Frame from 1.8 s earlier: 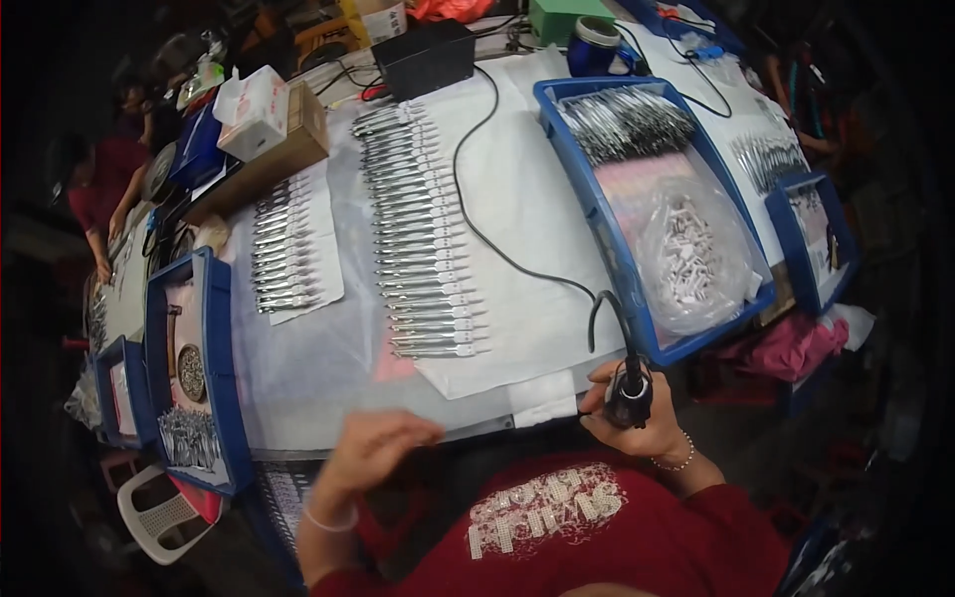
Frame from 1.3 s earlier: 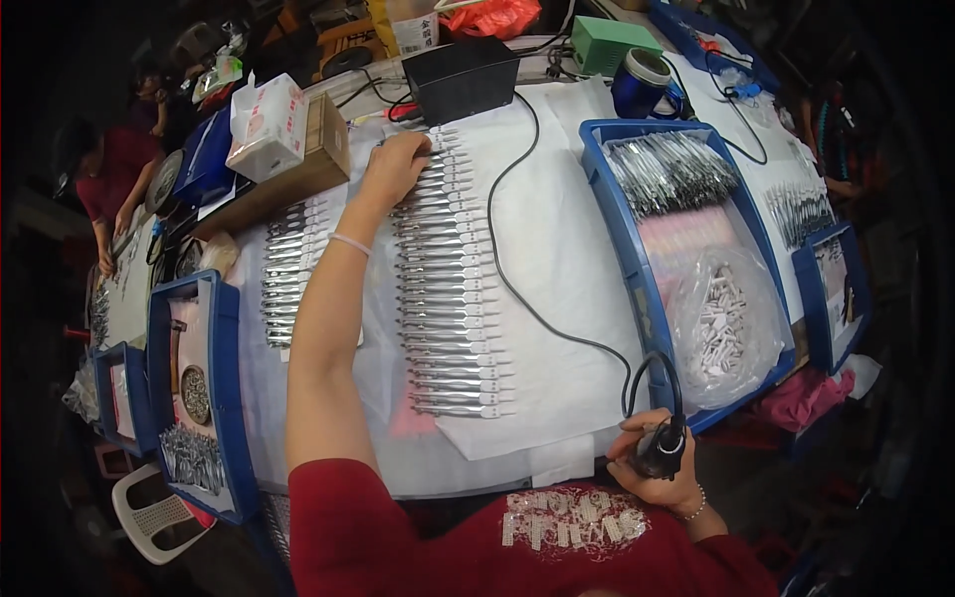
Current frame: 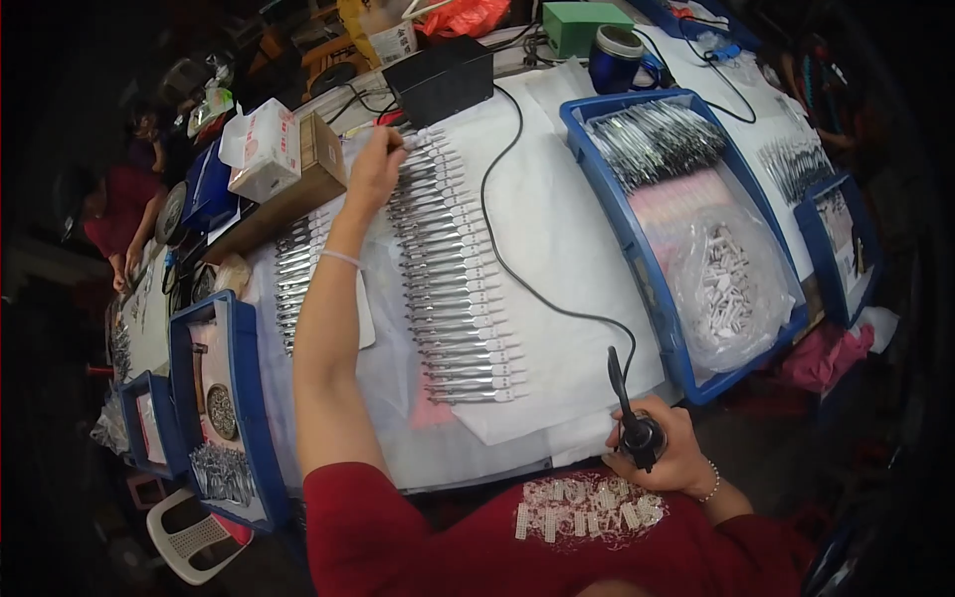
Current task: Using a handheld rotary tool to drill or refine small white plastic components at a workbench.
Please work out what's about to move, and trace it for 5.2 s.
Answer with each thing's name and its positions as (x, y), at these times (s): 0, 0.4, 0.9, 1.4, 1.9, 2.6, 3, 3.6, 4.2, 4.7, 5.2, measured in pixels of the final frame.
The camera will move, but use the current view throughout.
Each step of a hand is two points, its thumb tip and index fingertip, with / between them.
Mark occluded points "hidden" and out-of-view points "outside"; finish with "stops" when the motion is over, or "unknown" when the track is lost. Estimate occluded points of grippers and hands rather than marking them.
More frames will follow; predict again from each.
blue and black corded rotary tool: (640, 439) (662, 461) (667, 459) (628, 455) (685, 459) (621, 519) (616, 520) (603, 517) (615, 519) (614, 516) (607, 514)
chrome handle with white plastic tip: (400, 139) (491, 369) (582, 475) (582, 463) (587, 454) stops
left hand: (406, 152)/(398, 141) (491, 388)/(490, 358) (571, 462)/(601, 471) (567, 446)/(597, 459) (579, 452)/(603, 460) (598, 460)/(613, 460) (598, 460)/(615, 460) (599, 461)/(612, 469) (598, 458)/(610, 473) (599, 459)/(613, 465) (599, 460)/(612, 473)
right hand: (611, 459)/(620, 417) (623, 478)/(633, 443) (620, 483)/(632, 447) (603, 477)/(608, 443) (628, 477)/(639, 435) (597, 555)/(620, 517) (591, 555)/(612, 520) (577, 547)/(606, 509) (594, 551)/(615, 505) (594, 549)/(612, 506) (584, 547)/(603, 506)

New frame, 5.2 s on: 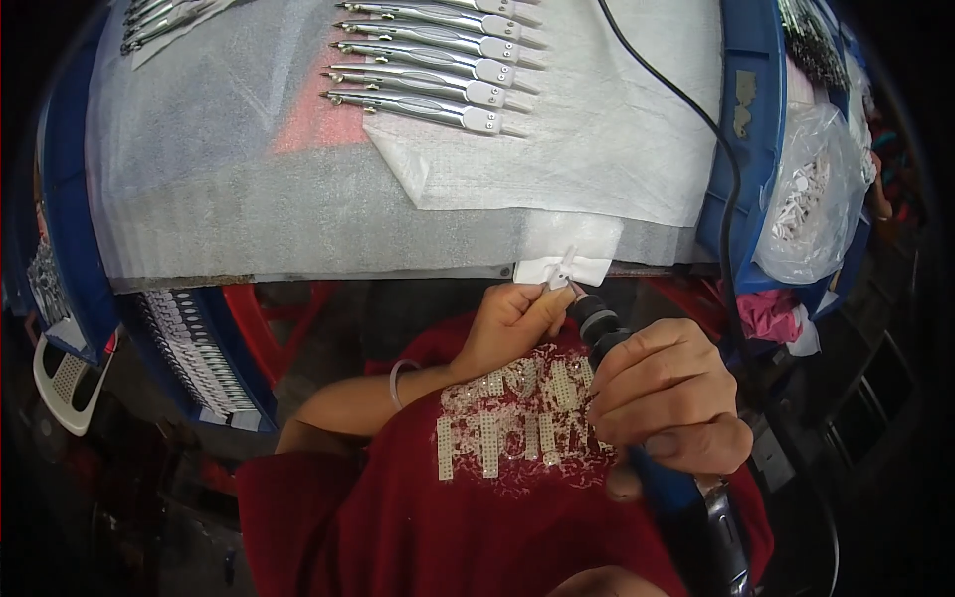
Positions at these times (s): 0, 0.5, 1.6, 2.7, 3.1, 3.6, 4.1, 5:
blue and black corded rotary tool: (661, 455) (669, 467) (681, 468) (766, 433) (762, 410) (736, 391) (736, 363) (712, 408)
chrome handle with white plastic tip: (557, 282) (556, 278) (558, 276) (557, 281) (549, 304) hidden hidden hidden
left hand: (565, 291)/(573, 315) (567, 292)/(565, 324) (567, 288)/(570, 317) (569, 294)/(588, 297) (548, 331)/(572, 302) unknown
right hand: (597, 495)/(665, 444) (602, 503)/(678, 453) (612, 502)/(703, 448) (736, 449)/(795, 372) (713, 400)/(760, 325) (661, 376)/(722, 322) (651, 350)/(715, 285) (614, 396)/(686, 344)

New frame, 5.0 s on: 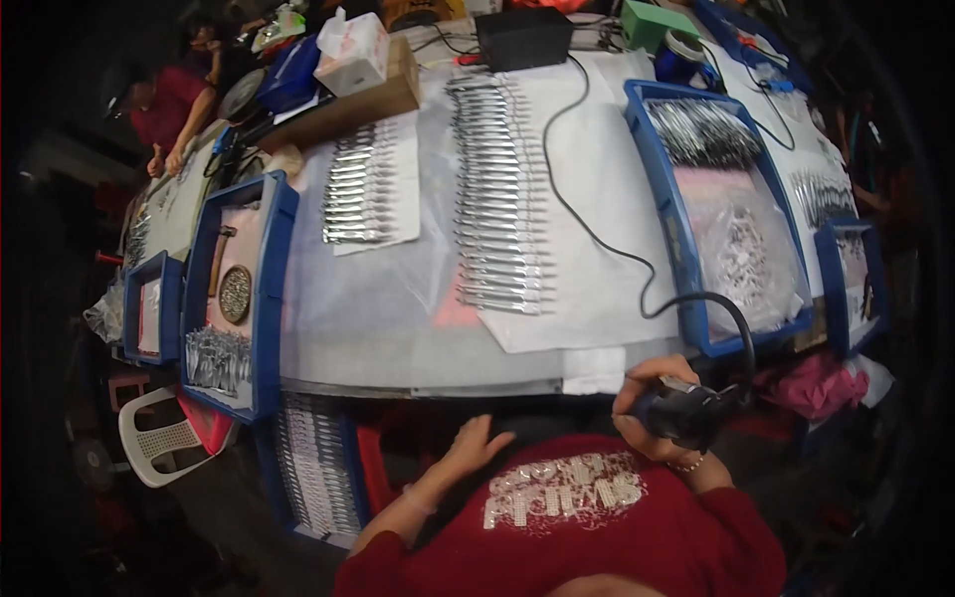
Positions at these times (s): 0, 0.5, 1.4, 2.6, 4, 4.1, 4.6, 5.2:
blue and black corded rotary tool: (679, 410) (732, 405) (735, 367) (723, 402) (645, 397) (644, 397) (643, 397) (687, 403)
chrome handle with white plastic tip: hidden hidden (489, 84) (503, 56) (589, 404) (590, 404) (593, 404) (598, 399)
left hand: (513, 436)/(496, 414) (537, 446)/(514, 423) (490, 95)/(491, 85) (504, 65)/(501, 54) (578, 383)/(604, 405) (578, 384)/(604, 406) (584, 391)/(609, 409) (603, 402)/(617, 408)
right hand: (612, 421)/(633, 371) (663, 416)/(690, 367) (684, 379)/(716, 324) (660, 400)/(690, 353) (610, 413)/(620, 381) (609, 413)/(619, 381) (608, 421)/(618, 391) (650, 437)/(677, 368)

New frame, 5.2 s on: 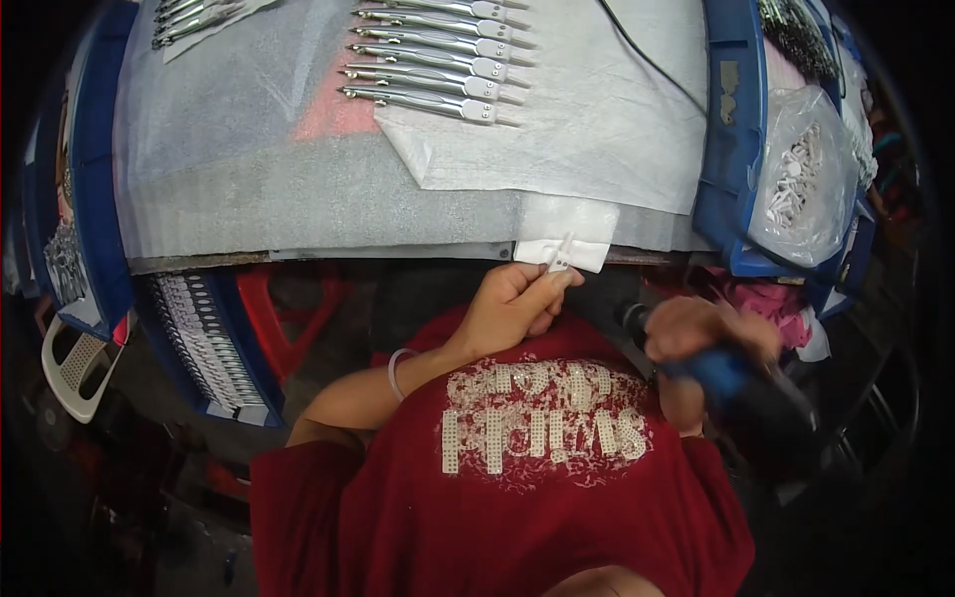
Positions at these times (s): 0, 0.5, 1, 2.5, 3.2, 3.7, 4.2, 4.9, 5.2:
blue and black corded rotary tool: (724, 381) (674, 436) (650, 440) (678, 439) (656, 430) (667, 440) (661, 434) (676, 435) (670, 433)
right hand: (652, 397)/(726, 318) (615, 481)/(695, 416) (584, 477)/(656, 428) (607, 479)/(691, 421) (592, 470)/(660, 414) (600, 457)/(656, 422) (593, 461)/(658, 422) (604, 467)/(675, 419) (606, 477)/(676, 416)

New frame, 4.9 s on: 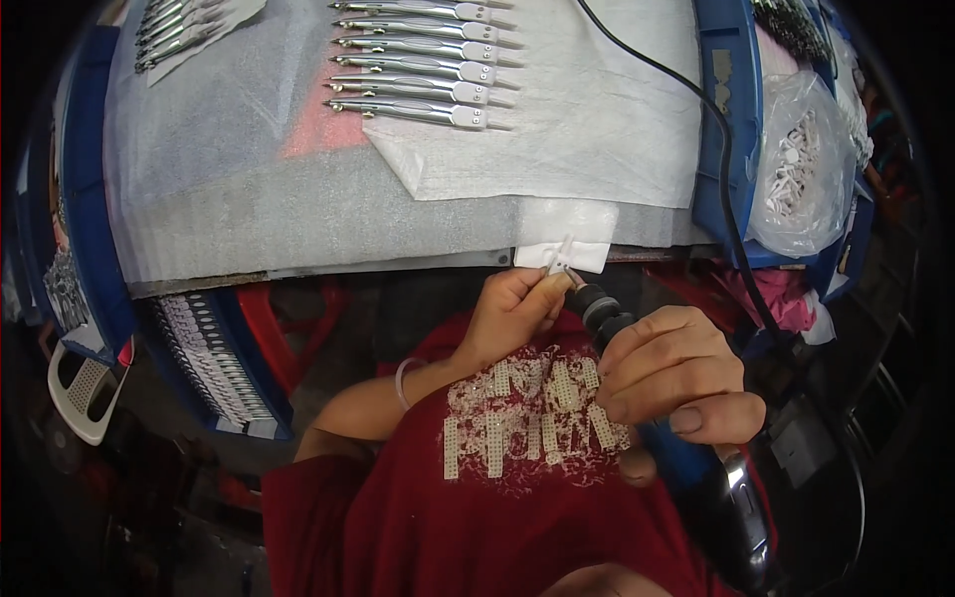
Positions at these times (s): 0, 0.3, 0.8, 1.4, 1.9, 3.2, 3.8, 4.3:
blue and black corded rotary tool: (680, 436) (675, 434) (671, 431) (758, 416) (756, 390) (711, 356) (742, 374) (761, 367)
chrome handle with white plastic tip: (555, 269) (555, 269) (557, 269) (551, 276) (403, 205) outside hidden hidden
left hand: (564, 274)/(577, 293) (561, 276)/(576, 291) (564, 279)/(579, 291) (558, 278)/(576, 287) (390, 233)/(416, 164) outside unknown
right hand: (610, 470)/(679, 420) (612, 479)/(680, 417) (609, 471)/(671, 411) (711, 431)/(765, 349) (682, 388)/(735, 321) (621, 321)/(679, 266) (643, 350)/(719, 286) (665, 343)/(744, 274)

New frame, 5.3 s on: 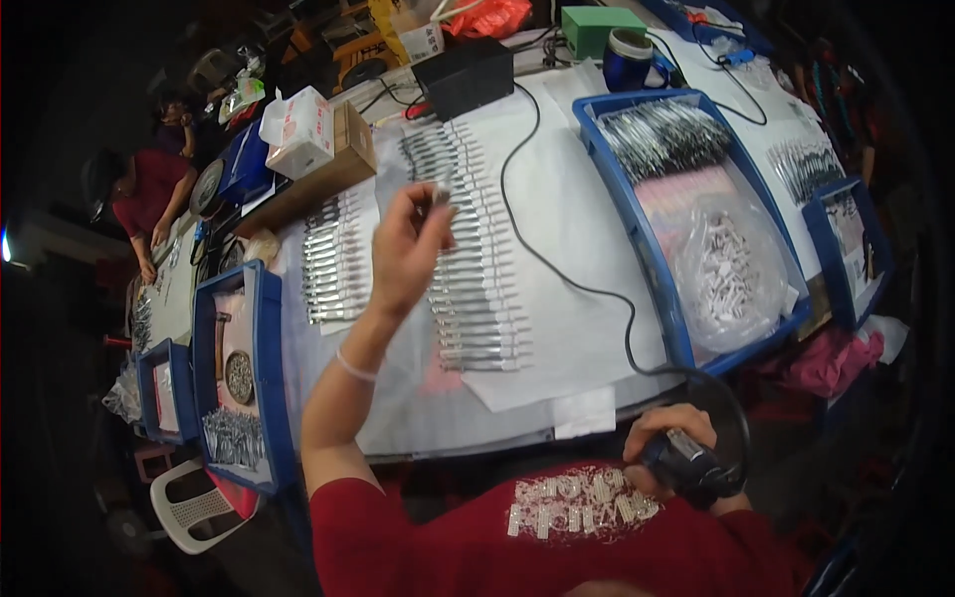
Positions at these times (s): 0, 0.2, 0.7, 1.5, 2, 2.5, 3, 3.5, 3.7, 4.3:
blue and black corded rotary tool: (686, 461) (693, 473) (703, 482) (661, 454) (632, 435) (628, 435) (674, 452) (619, 488) (613, 486) (605, 495)
chrome handle with white plastic tip: (440, 200) (506, 366) (571, 454) (585, 439) (585, 436) (587, 436) (592, 433) (597, 437) stops
left hand: (447, 211)/(445, 196) (509, 380)/(508, 353) (565, 445)/(589, 453) (572, 422)/(600, 439) (570, 425)/(600, 440) (574, 427)/(604, 440) (595, 435)/(613, 438) (600, 440)/(616, 443) stops
right hand: (620, 472)/(641, 429) (629, 484)/(648, 439) (635, 492)/(656, 450) (613, 470)/(624, 430) (603, 458)/(609, 421) (596, 464)/(601, 427) (630, 474)/(646, 415) (599, 535)/(617, 479) (592, 529)/(608, 477) (574, 528)/(603, 486)

